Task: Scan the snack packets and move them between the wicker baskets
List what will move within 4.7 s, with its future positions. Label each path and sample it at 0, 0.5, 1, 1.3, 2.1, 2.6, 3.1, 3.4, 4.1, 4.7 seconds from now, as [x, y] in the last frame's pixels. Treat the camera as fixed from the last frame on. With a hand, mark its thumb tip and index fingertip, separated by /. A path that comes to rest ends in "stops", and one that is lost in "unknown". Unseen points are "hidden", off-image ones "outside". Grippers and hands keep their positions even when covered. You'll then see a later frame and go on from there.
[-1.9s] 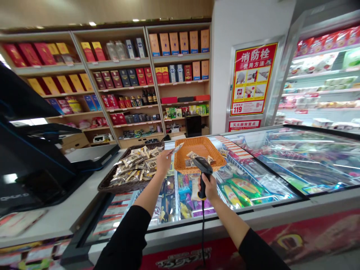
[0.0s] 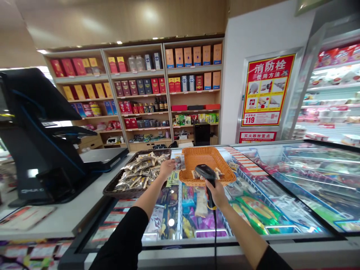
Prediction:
black handheld barcode scanner: [207, 178] [195, 182] [195, 183] [195, 183] [199, 182] [227, 180] [227, 179] [216, 179] [195, 183] [203, 181]
small clear and gold snack packet: [177, 163] [177, 161] [177, 162] [176, 162] [145, 169] hidden hidden hidden hidden hidden
small clear and gold snack packet: [198, 175] [198, 175] [198, 175] [198, 175] [198, 175] [198, 175] [205, 172] [187, 163] [178, 161] [174, 157]
left hand: [178, 163]/[178, 162] [175, 163]/[175, 161] [174, 163]/[175, 161] [173, 163]/[175, 160] [144, 180]/[152, 172] [192, 173]/[196, 169] [205, 173]/[203, 171] [186, 165]/[184, 164] [179, 163]/[176, 162] [173, 159]/[173, 156]
right hand: [205, 180]/[205, 185] [193, 187]/[195, 195] [192, 188]/[194, 196] [193, 187]/[195, 194] [196, 186]/[198, 194] [224, 179]/[225, 184] [225, 179]/[224, 184] [214, 180]/[214, 184] [194, 189]/[195, 195] [200, 185]/[201, 191]

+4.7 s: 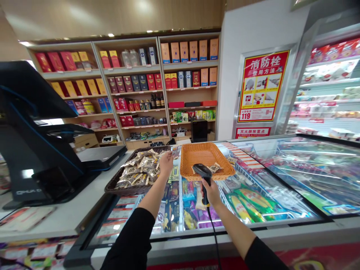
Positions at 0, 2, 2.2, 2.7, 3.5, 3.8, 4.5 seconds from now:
black handheld barcode scanner: [204, 175] [225, 173] [225, 173] [225, 173] [193, 176] [192, 178] [197, 176]
small clear and gold snack packet: hidden [191, 158] [191, 160] [192, 161] [171, 159] stops
left hand: [173, 155]/[173, 152] [193, 160]/[193, 157] [190, 157]/[189, 157] [195, 158]/[191, 157] [176, 159]/[173, 157] stops
right hand: [202, 178]/[202, 184] [223, 174]/[222, 177] [223, 174]/[221, 177] [223, 174]/[221, 177] [192, 180]/[193, 186] [191, 181]/[193, 187] [195, 179]/[197, 185]

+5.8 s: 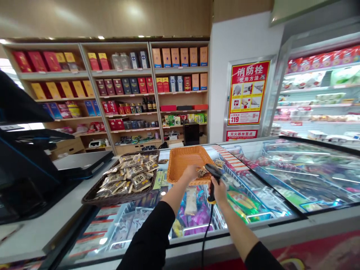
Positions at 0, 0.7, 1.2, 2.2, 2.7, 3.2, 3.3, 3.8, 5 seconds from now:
black handheld barcode scanner: [214, 175] [214, 175] [194, 176] [175, 186] [177, 185] [181, 183] [186, 183] [188, 183] [242, 171]
small clear and gold snack packet: [201, 172] [192, 171] [181, 169] [155, 167] [153, 165] [154, 164] [153, 163] hidden hidden
left hand: [200, 174]/[201, 171] [194, 171]/[190, 172] unknown
right hand: [211, 176]/[211, 182] [211, 176]/[211, 180] [192, 179]/[192, 183] [174, 192]/[176, 198] [175, 192]/[176, 198] [179, 188]/[181, 195] [183, 186]/[184, 191] [185, 186]/[186, 190] [242, 169]/[239, 172]

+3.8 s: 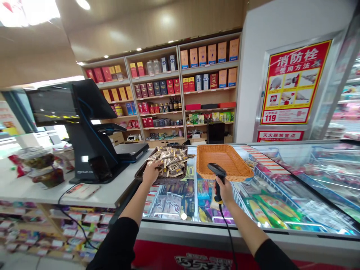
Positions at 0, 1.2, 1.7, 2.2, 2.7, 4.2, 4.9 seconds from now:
black handheld barcode scanner: [218, 175] [281, 172] [286, 171] [226, 165] [213, 171] [213, 173] [221, 172]
small clear and gold snack packet: [250, 163] hidden [256, 153] [200, 151] [196, 157] [163, 154] hidden
right hand: [216, 176]/[215, 181] [281, 169]/[276, 173] [284, 170]/[279, 173] [225, 166]/[222, 167] [211, 173]/[211, 178] [211, 174]/[210, 179] [220, 171]/[219, 173]

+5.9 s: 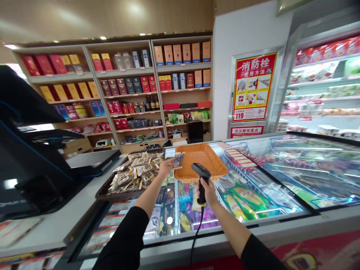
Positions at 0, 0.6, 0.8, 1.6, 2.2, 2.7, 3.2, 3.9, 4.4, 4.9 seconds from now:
black handheld barcode scanner: [202, 175] [197, 178] [196, 178] [211, 172] [191, 175] [192, 177] [191, 178] [207, 173] [211, 172] [189, 178]
small clear and gold snack packet: [178, 160] [181, 162] [181, 162] [196, 169] hidden hidden [197, 171] stops
small clear and gold snack packet: hidden hidden hidden hidden [144, 168] [160, 161] [174, 160] [183, 162] [188, 170] [185, 172]
left hand: [176, 163]/[175, 159] [177, 166]/[179, 162] [177, 166]/[179, 162] [191, 167]/[194, 165] [152, 172]/[149, 167] [158, 163]/[161, 160] [174, 160]/[173, 165] [179, 165]/[185, 161] [180, 168]/[184, 166] [153, 184]/[156, 174]
right hand: [201, 178]/[200, 182] [195, 181]/[195, 187] [195, 181]/[195, 188] [210, 172]/[208, 178] [190, 178]/[189, 180] [192, 178]/[190, 180] [189, 181]/[190, 186] [205, 174]/[204, 177] [210, 171]/[209, 174] [188, 179]/[189, 183]

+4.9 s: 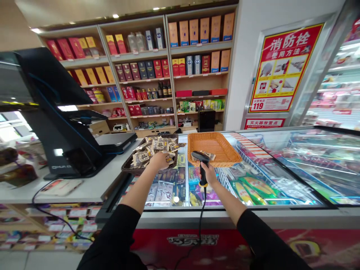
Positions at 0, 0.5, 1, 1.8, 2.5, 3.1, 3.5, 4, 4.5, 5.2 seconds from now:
black handheld barcode scanner: [201, 161] [205, 163] [207, 162] [199, 162] [223, 157] [211, 160] [209, 162] [206, 162] [204, 161] [215, 158]
small clear and gold snack packet: [169, 157] [169, 155] [183, 145] [186, 147] [192, 152] [196, 155] [196, 155] [196, 155] [196, 155] hidden
small clear and gold snack packet: hidden hidden hidden hidden hidden hidden [166, 151] [183, 141] [187, 143] [197, 151]
left hand: [168, 164]/[170, 155] [168, 160]/[172, 153] [182, 143]/[179, 142] [186, 145]/[184, 143] unknown
right hand: [200, 162]/[200, 166] [204, 163]/[203, 167] [205, 163]/[205, 168] [198, 167]/[199, 171] [223, 157]/[219, 160] [212, 160]/[209, 162] [208, 163]/[208, 168] [206, 163]/[205, 168] [203, 164]/[202, 170] [213, 160]/[211, 162]

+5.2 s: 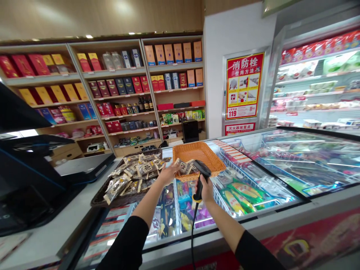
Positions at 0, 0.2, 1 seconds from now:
left hand: [173, 171]/[182, 166] [177, 172]/[185, 168] [149, 161]/[151, 158]

